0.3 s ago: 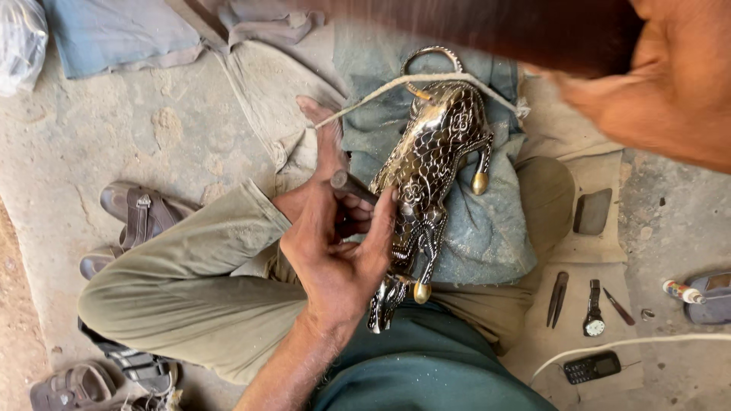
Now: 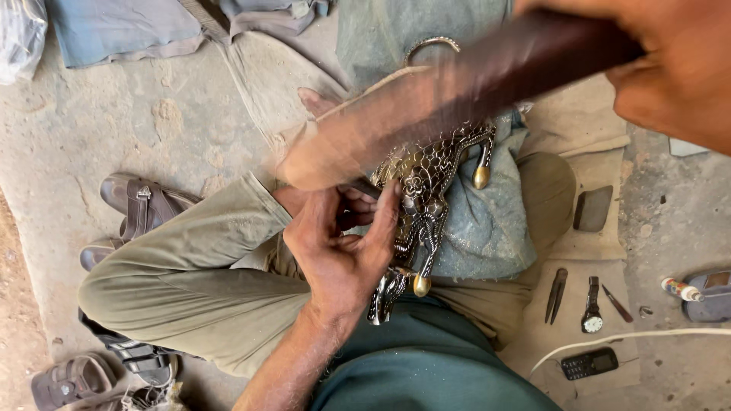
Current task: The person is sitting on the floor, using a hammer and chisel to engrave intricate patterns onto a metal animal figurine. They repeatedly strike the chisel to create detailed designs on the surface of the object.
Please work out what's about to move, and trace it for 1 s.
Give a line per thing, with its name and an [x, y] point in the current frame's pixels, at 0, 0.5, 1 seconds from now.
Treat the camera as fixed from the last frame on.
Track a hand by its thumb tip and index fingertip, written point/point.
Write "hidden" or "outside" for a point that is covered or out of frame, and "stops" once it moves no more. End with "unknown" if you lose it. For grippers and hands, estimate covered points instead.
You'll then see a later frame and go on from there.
dark wooden mallet stick: [468, 97] [622, 7] [622, 86]
small metal chisel: [363, 187] [314, 192] [440, 173]
left hand: [391, 185]/[366, 192] [361, 195]/[328, 186] [439, 209]/[438, 158]
right hand: [581, 75]/[531, 45] [596, 47]/[610, 10] [580, 166]/[603, 140]

